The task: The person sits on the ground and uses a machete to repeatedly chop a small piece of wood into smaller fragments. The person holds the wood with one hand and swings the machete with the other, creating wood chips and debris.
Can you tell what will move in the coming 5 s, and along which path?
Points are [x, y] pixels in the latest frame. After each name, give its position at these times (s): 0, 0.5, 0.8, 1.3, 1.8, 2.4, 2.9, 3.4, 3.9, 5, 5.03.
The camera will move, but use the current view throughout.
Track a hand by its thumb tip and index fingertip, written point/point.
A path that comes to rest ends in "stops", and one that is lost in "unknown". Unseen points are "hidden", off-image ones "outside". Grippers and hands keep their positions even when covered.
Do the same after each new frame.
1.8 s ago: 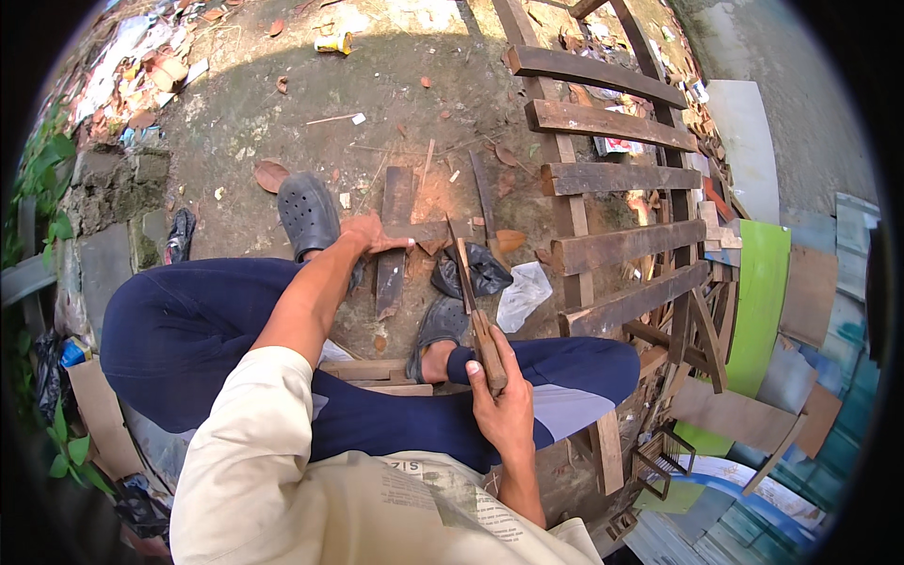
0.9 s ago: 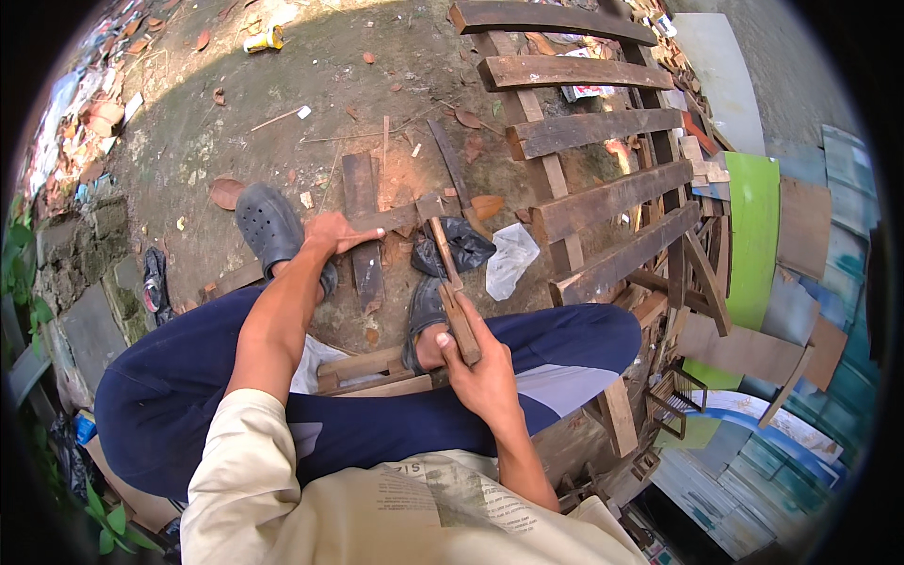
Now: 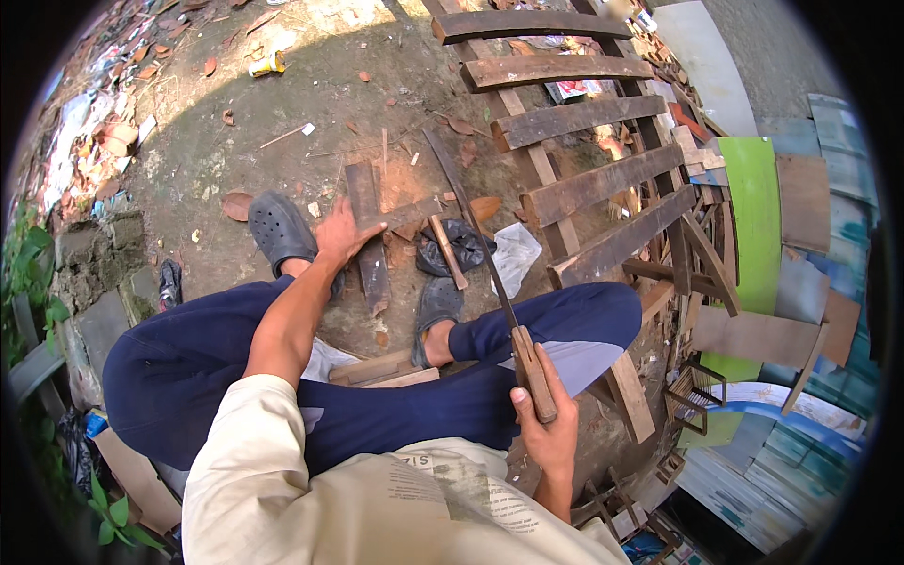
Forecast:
hand saw with wooden handle: [501, 294] [496, 282] [483, 290] [457, 292] [437, 275] [431, 246] [447, 294] [441, 270] [430, 259] [440, 290] [448, 302]
long narrow wooden plank: [360, 229] [344, 238] [358, 237] stops
left hand: [387, 226]/[345, 204] [438, 265]/[438, 238] [379, 254]/[340, 221] [390, 249]/[344, 236] [397, 253]/[351, 243] [396, 255]/[349, 239] [390, 259]/[344, 241] [390, 254]/[344, 237] [387, 253]/[343, 243] stops
right hand: [512, 385]/[534, 346] [510, 368]/[529, 333] [493, 359]/[510, 321] [465, 350]/[479, 310] [432, 325]/[454, 288] [423, 270]/[440, 243] [432, 324]/[452, 286] [430, 293]/[447, 257] [425, 311]/[442, 276] [437, 324]/[452, 281] [443, 343]/[458, 297]

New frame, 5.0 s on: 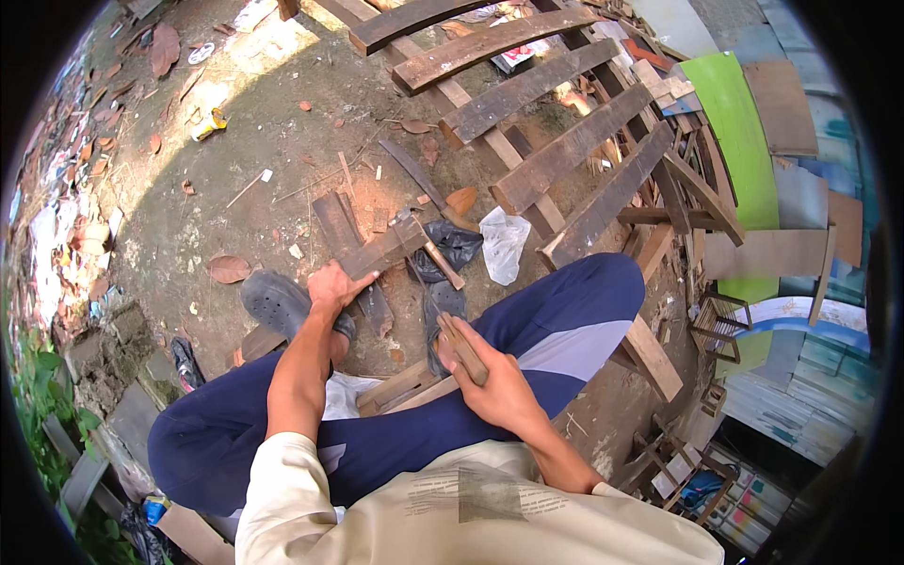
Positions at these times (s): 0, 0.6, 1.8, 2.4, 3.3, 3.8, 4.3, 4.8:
hand saw with wooden handle: [442, 314] [419, 253] [429, 295] [472, 319] [402, 238] [411, 234] [419, 256] [429, 300]
long narrow wooden plank: [350, 264] [344, 268] [341, 270] [335, 287] [324, 285] [333, 279] stops
left hand: [378, 275]/[334, 274] [386, 267]/[340, 266] [380, 268]/[341, 272] [375, 258]/[336, 269] [380, 251]/[346, 265] [388, 248]/[354, 263] [384, 257]/[349, 267] [374, 260]/[339, 272]
right hand: [447, 355]/[450, 306] [422, 287]/[431, 255] [443, 342]/[439, 293] [493, 376]/[501, 327] [417, 273]/[411, 238] [422, 268]/[420, 236] [423, 285]/[418, 249] [437, 346]/[428, 295]

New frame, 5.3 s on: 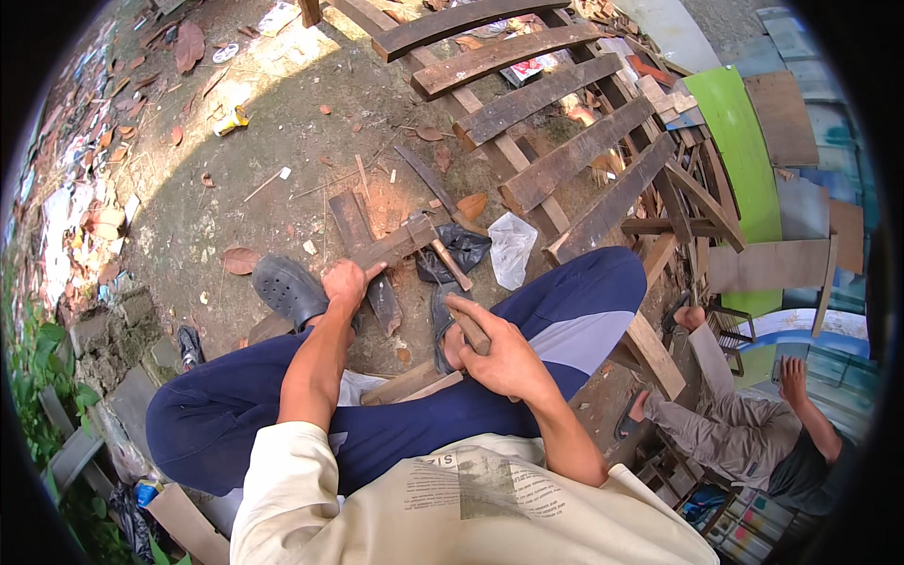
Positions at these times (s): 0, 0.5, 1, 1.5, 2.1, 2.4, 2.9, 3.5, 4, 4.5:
hand saw with wooden handle: [446, 301] [446, 290] [432, 252] [503, 332] [528, 323] [526, 319] [442, 314] [426, 308] [442, 308] [463, 303]
long narrow wooden plank: [360, 261] [373, 256] [390, 255] [403, 258] [399, 280] [366, 277] [321, 287] [308, 283] [317, 283] [333, 282]
left hand: [386, 265]/[343, 268] [385, 262]/[343, 266] [385, 264]/[344, 267] [378, 255]/[340, 265] [455, 315]/[458, 290] [422, 245]/[394, 210] [393, 270]/[354, 236] [395, 280]/[362, 238] [394, 266]/[359, 246] [388, 266]/[360, 250]
right hand: [452, 341]/[446, 293] [449, 336]/[444, 284] [430, 295]/[427, 255] [505, 399]/[500, 340] [526, 370]/[533, 323] [522, 363]/[537, 311] [469, 364]/[468, 320] [446, 362]/[447, 311] [469, 371]/[474, 315] [482, 360]/[487, 311]

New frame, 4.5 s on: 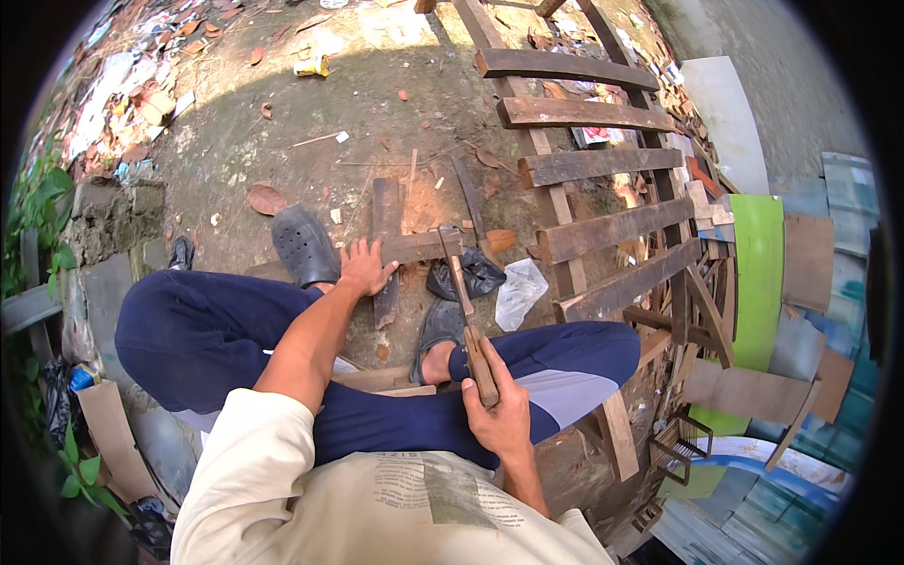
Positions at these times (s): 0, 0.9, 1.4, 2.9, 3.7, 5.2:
hand saw with wooden handle: [468, 322] [451, 303] [453, 299] [445, 313] [509, 345] [494, 209]
long narrow wooden plank: [353, 256] [352, 253] hidden [395, 255] [433, 286] [359, 257]
right hand: [466, 380]/[486, 337] [444, 339]/[460, 304] [444, 338]/[463, 305] [428, 355]/[457, 325] [501, 382]/[530, 351] [494, 272]/[500, 229]

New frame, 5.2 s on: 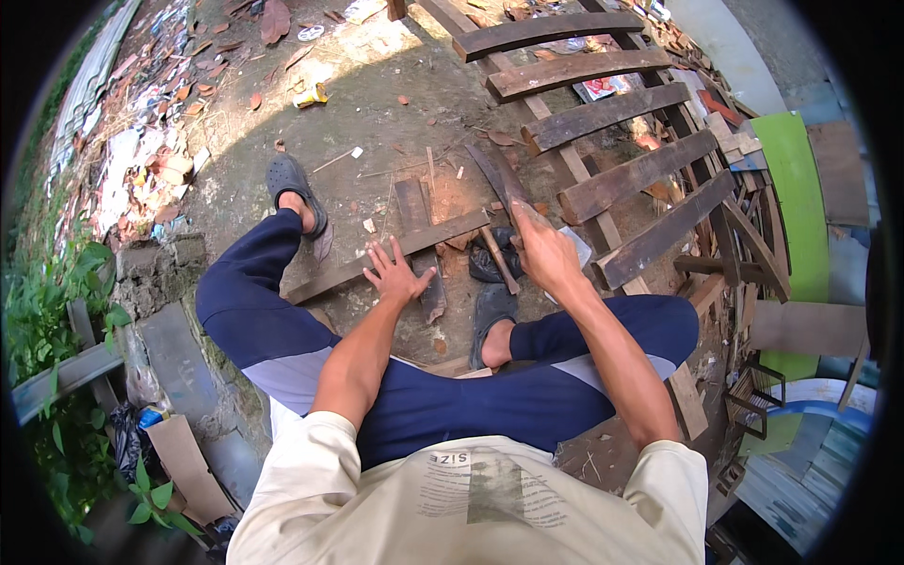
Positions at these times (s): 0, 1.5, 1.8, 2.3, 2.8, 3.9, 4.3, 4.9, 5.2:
hand saw with wooden handle: [511, 184] [537, 198] stops
machete: [490, 177] [498, 198] [497, 194] [498, 227] [455, 275] [476, 276] [531, 269] [494, 260] [502, 267]
left hand: [436, 271]/[389, 238] [446, 279]/[389, 250] [446, 275]/[390, 245] [443, 257]/[416, 223] [444, 262]/[410, 221] [424, 266]/[413, 236] [400, 259]/[402, 240] [440, 288]/[432, 259] [438, 261]/[418, 235]
right hand: [523, 245]/[518, 201] [516, 246]/[527, 234] [505, 242]/[524, 230] [501, 255]/[515, 239] [467, 314]/[479, 300] [492, 308]/[496, 288] [518, 300]/[532, 273] [489, 295]/[507, 264] [499, 301]/[513, 269]

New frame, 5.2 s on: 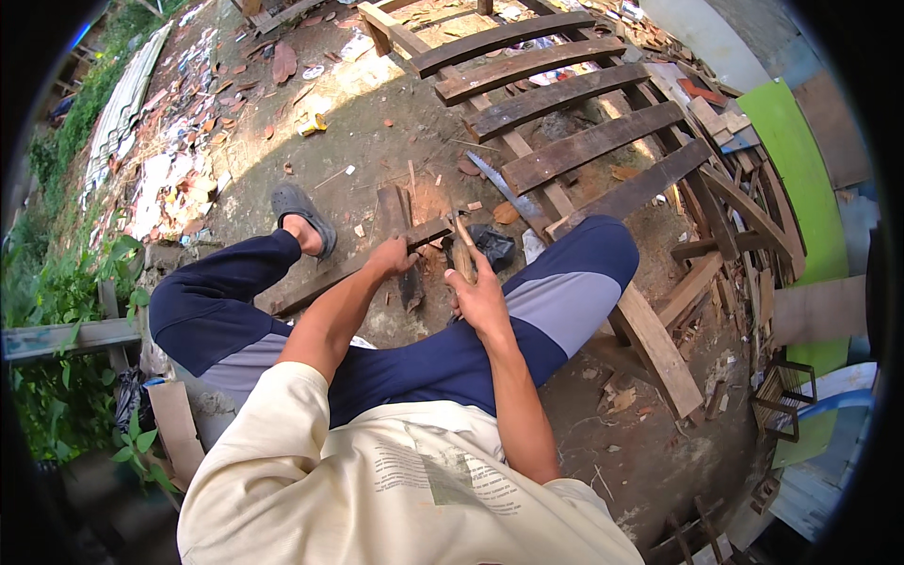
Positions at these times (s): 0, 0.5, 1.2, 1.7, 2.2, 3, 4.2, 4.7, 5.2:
machete: [458, 246] [463, 241] [429, 255] [423, 253] [407, 233] [401, 201] [401, 194] [396, 191] [411, 194]
claw hammer: [466, 237] [466, 237] [466, 237] [466, 237] [466, 237] [466, 237] [468, 230] [440, 104] [442, 160]
long narrow wooden plank: [362, 266] [369, 263] [361, 268] [364, 269] [363, 269] [335, 232] stops
left hand: [418, 259]/[402, 238] [439, 296]/[443, 266] [425, 271]/[399, 239] [432, 281]/[393, 244] [433, 284]/[393, 248] [415, 203]/[413, 186] [407, 199]/[403, 194] [402, 189]/[396, 188] [417, 205]/[413, 197]
right hand: [448, 272]/[466, 247] [461, 275]/[476, 254] [448, 301]/[457, 267] [441, 303]/[442, 270] [409, 259]/[425, 243] [374, 148]/[395, 165] [468, 254]/[478, 256] [435, 163]/[448, 152] [452, 236]/[463, 204]

